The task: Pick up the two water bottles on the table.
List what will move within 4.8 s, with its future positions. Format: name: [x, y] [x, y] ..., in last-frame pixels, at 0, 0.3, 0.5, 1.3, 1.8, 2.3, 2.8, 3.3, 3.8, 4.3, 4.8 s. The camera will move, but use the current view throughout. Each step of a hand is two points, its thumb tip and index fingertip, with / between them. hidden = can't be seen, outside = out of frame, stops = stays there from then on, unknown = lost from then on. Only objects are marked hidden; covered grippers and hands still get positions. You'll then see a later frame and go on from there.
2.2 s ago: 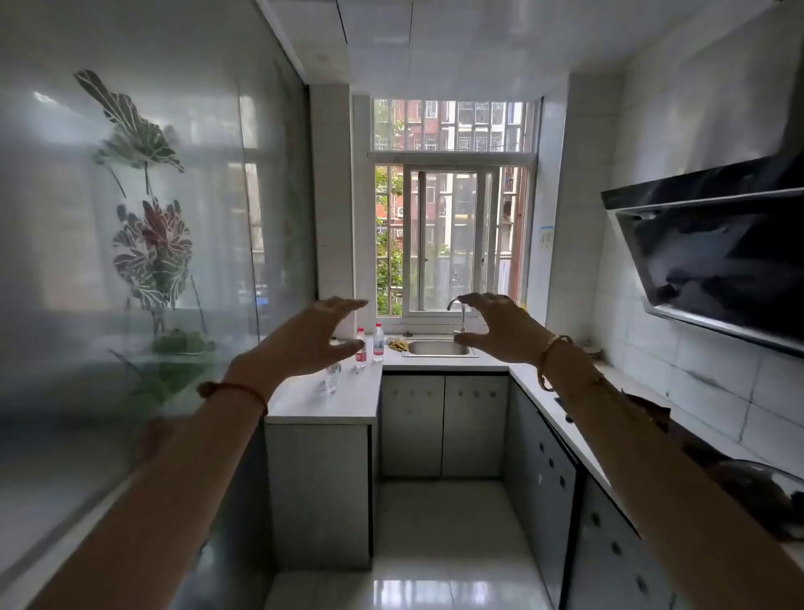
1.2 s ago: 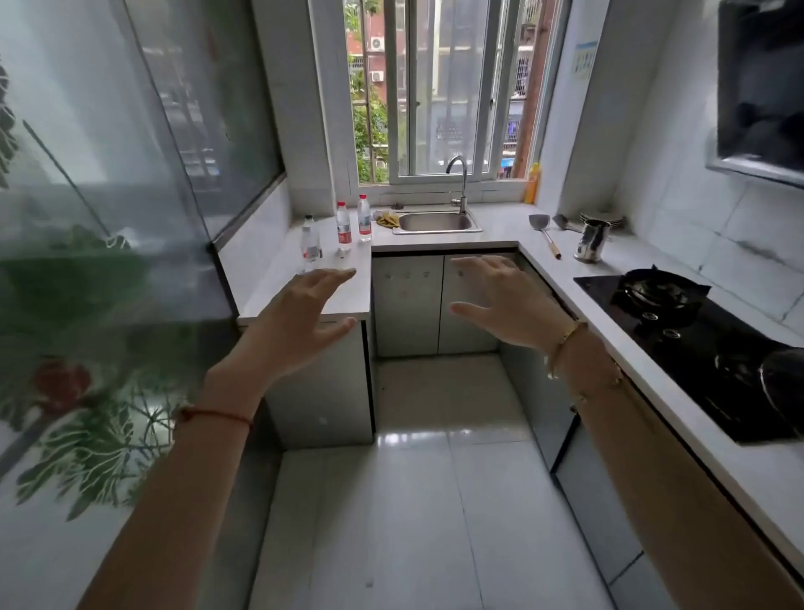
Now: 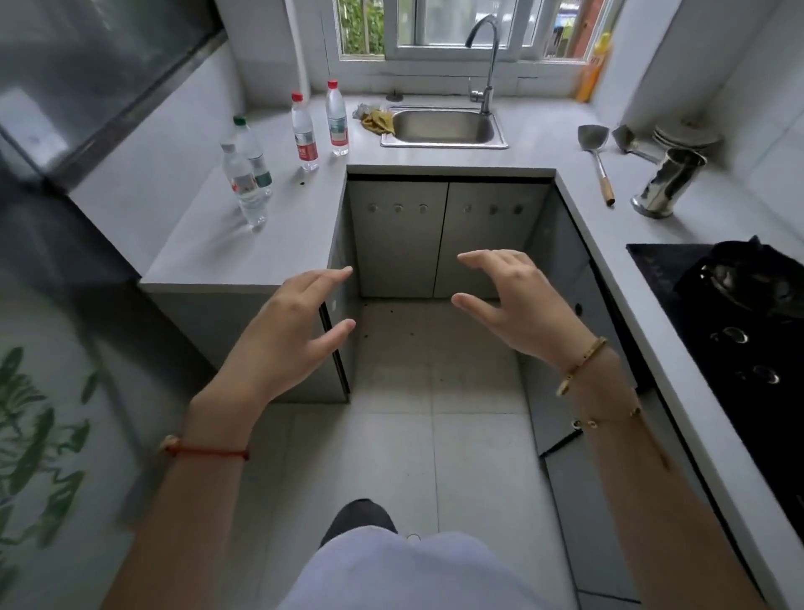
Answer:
white-capped water bottle: [244, 185] [244, 185] [244, 185] [244, 185] [244, 185] [244, 185] [244, 185] [244, 185] [246, 186] [267, 183] [312, 202]
green-capped water bottle: [253, 156] [253, 156] [253, 156] [253, 156] [253, 156] [253, 156] [253, 156] [253, 156] [253, 153] [283, 150] [312, 166]
left hand: [352, 321]/[349, 265] [361, 275]/[357, 230] [358, 245]/[354, 207] [311, 161]/[303, 132] [282, 146]/[264, 124] [274, 130]/[251, 116] [256, 131]/[229, 120] [241, 147]/[224, 142] [239, 152]/[229, 148] [265, 151]/[256, 142] [313, 164]/[303, 157]
right hand: [455, 296]/[462, 254] [449, 251]/[452, 223] [433, 226]/[436, 204] [361, 140]/[362, 127] [320, 125]/[312, 115] [300, 105]/[290, 101] [279, 105]/[270, 101] [246, 119]/[236, 111] [247, 128]/[239, 122] [279, 125]/[270, 119] [311, 138]/[300, 135]

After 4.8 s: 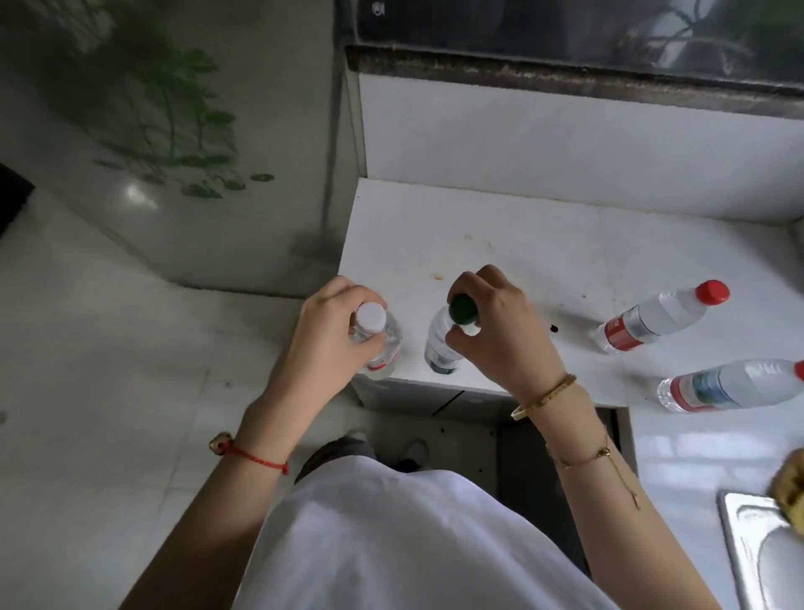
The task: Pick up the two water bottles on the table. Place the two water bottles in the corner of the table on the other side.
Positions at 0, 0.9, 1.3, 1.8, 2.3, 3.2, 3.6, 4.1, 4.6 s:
white-capped water bottle: [378, 341] [13, 505] outside outside outside outside outside outside hidden
green-capped water bottle: [448, 336] [82, 444] outside outside outside outside outside outside outside
left hand: [374, 334]/[381, 314] outside outside outside outside outside unknown
right hand: [457, 326]/[456, 304] outside outside outside outside outside outside unknown

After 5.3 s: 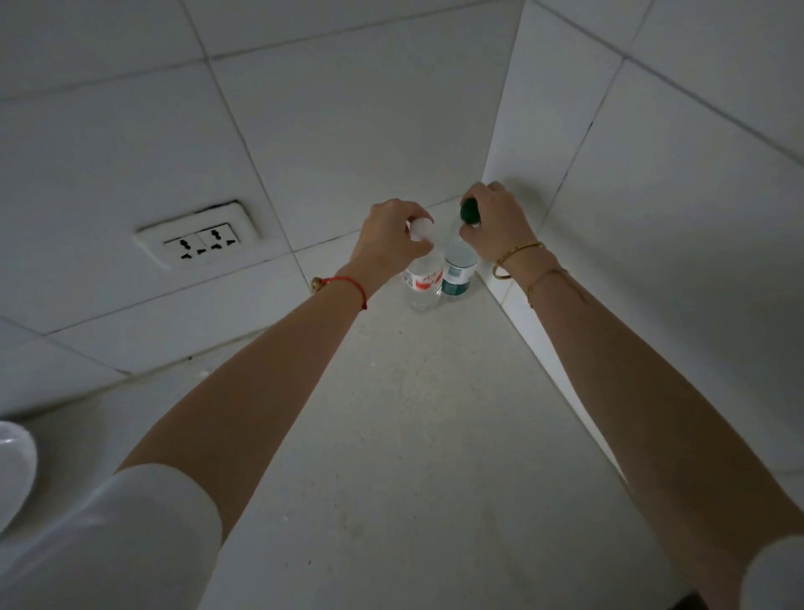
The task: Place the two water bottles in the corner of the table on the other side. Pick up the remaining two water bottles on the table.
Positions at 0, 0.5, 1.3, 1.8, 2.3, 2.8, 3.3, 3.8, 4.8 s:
white-capped water bottle: [423, 267] [431, 247] [430, 239] [430, 239] [430, 239] [430, 239] hidden hidden hidden
green-capped water bottle: [461, 252] [467, 236] [466, 225] [466, 225] [466, 225] [466, 225] hidden hidden hidden
left hand: [430, 246]/[427, 226] [438, 217]/[436, 198] [429, 259]/[414, 198] [346, 378]/[337, 301] outside unknown
right hand: [465, 227]/[469, 204] [472, 200]/[471, 180] [465, 228]/[479, 181] [396, 355]/[404, 293] outside unknown

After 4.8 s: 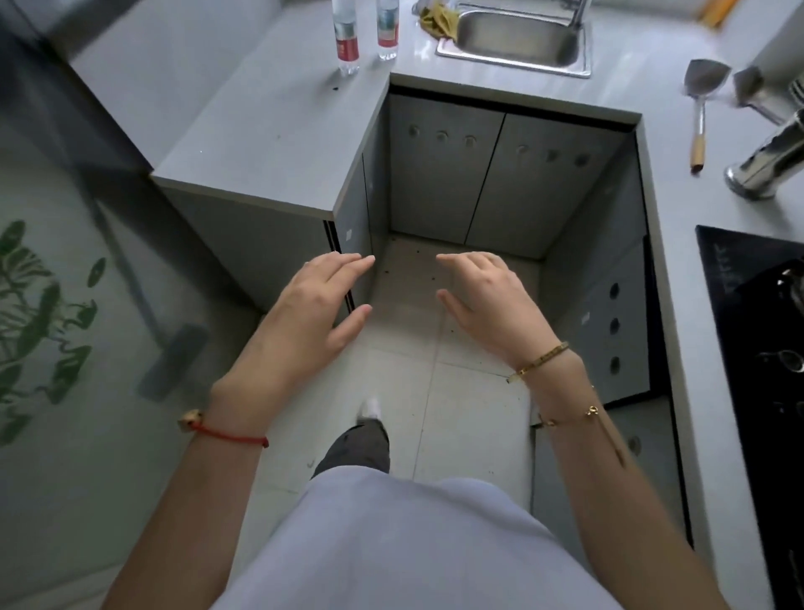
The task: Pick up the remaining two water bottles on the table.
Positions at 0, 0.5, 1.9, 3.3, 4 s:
left hand: [366, 307]/[368, 257] [362, 133]/[367, 98] outside outside outside
right hand: [444, 290]/[443, 256] [415, 130]/[417, 108] outside outside outside

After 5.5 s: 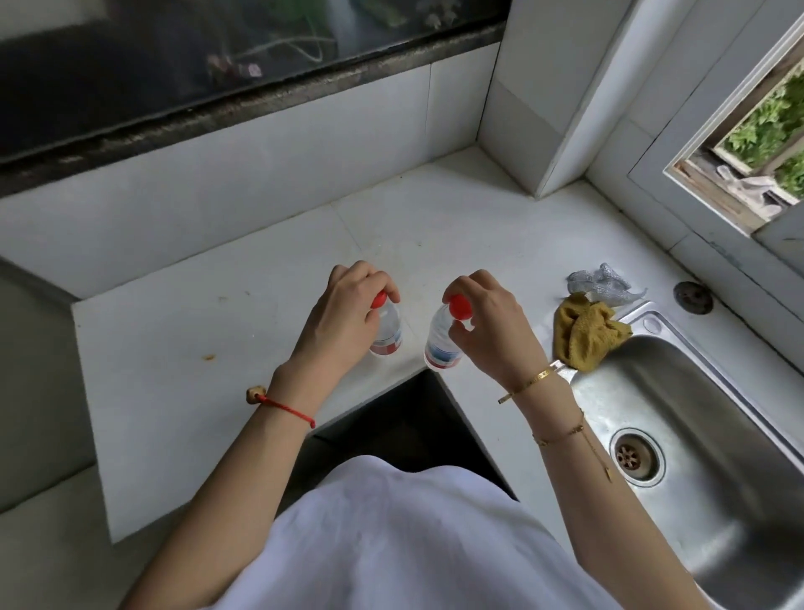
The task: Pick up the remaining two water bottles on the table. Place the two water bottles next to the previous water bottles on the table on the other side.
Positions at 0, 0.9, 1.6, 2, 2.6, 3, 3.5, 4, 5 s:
red-capped water bottle with red label: [384, 323] [281, 482] outside outside outside outside hidden hidden hidden
red-capped water bottle with blue and red label: [446, 333] [359, 438] outside outside outside outside outside hidden hidden
left hand: [368, 305]/[394, 296] [240, 509]/[262, 477] outside outside outside unknown
right hand: [452, 320]/[445, 296] [351, 448]/[325, 425] outside outside outside outside unknown

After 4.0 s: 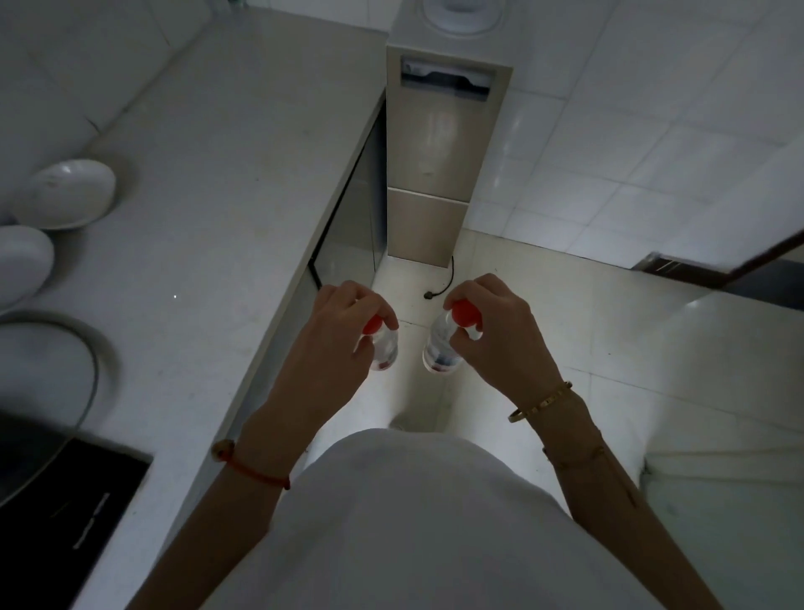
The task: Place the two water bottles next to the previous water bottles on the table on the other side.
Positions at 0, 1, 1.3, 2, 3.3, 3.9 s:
red-capped water bottle with red label: [382, 343] [379, 122] [385, 84] [329, 42] outside outside
red-capped water bottle with blue and red label: [448, 338] [424, 117] [422, 83] [364, 40] outside outside
left hand: [370, 335]/[383, 321] [363, 122]/[378, 104] [368, 86]/[381, 66] [315, 42]/[326, 22] outside outside
right hand: [448, 330]/[449, 301] [422, 111]/[416, 94] [419, 75]/[413, 63] [357, 33]/[351, 16] outside outside

